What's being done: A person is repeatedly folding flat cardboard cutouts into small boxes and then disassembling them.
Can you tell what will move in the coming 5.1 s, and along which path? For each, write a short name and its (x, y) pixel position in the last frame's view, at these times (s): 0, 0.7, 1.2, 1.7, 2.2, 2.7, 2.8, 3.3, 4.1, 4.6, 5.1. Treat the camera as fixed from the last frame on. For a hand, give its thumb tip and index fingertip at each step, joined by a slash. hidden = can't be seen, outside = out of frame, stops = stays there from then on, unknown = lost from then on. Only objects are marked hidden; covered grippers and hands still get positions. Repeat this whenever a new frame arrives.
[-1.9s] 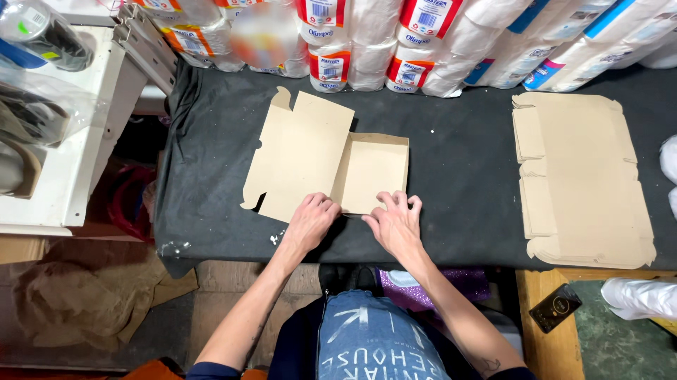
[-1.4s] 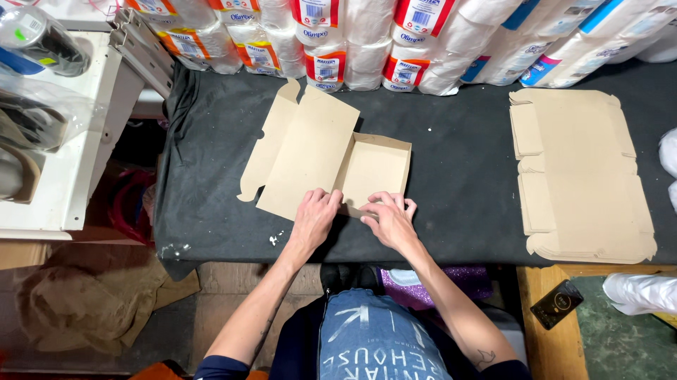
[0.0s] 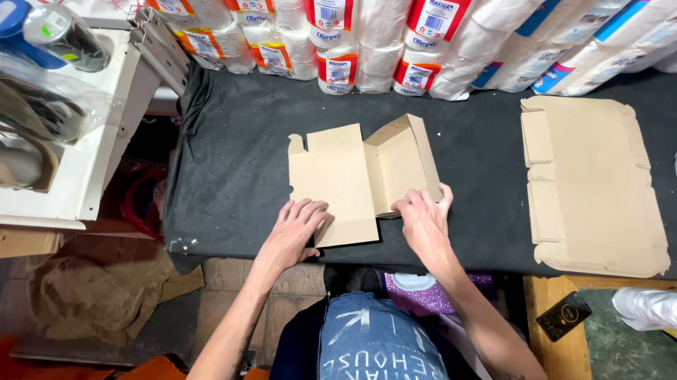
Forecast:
brown cardboard box with hinged lid: (362, 179) (355, 173) (353, 171) (358, 172) (361, 170) (344, 172) (329, 173) (351, 180) (357, 181) (357, 173) (356, 173)
left hand: (319, 263)/(328, 219) (316, 255)/(309, 222) (315, 223)/(317, 222) (318, 225)/(321, 225) (329, 231)/(325, 214) (307, 238)/(317, 228) (320, 243)/(331, 234) (388, 249)/(385, 226) (353, 253)/(363, 234) (360, 224)/(366, 216) (370, 223)/(368, 225)
right hand: (404, 216)/(395, 213) (341, 224)/(333, 217) (340, 221)/(334, 213) (340, 225)/(336, 216) (341, 228)/(337, 227) (369, 230)/(373, 231) (381, 210)/(375, 208) (391, 241)/(388, 212) (395, 253)/(394, 248) (391, 241)/(390, 239) (388, 230)/(389, 228)

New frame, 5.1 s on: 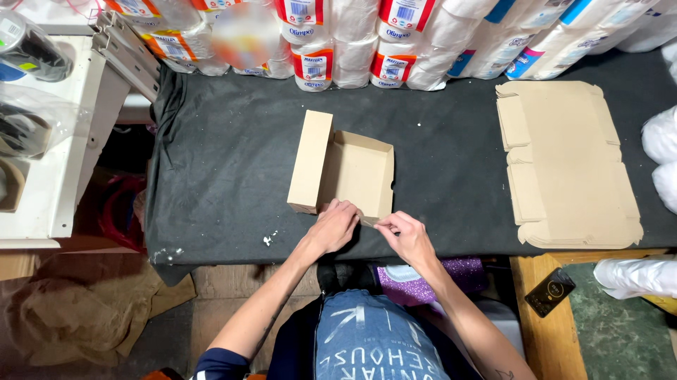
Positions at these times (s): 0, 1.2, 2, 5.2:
brown cardboard box with hinged lid: (342, 171) (346, 173) (346, 174) outside
left hand: (359, 220)/(357, 221) (332, 196)/(316, 165) (342, 210)/(345, 177) unknown
right hand: (377, 225)/(378, 223) (368, 215)/(386, 183) (360, 179)/(390, 150) (619, 213)/(653, 211)

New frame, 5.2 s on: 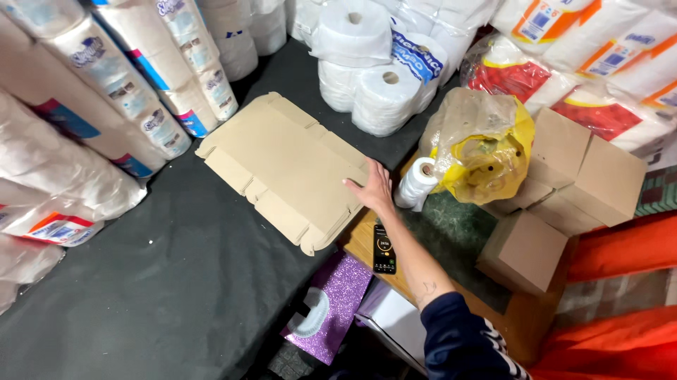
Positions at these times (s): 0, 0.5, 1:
right hand: (349, 180)/(366, 160) (339, 175)/(355, 149) (361, 153)/(360, 150)

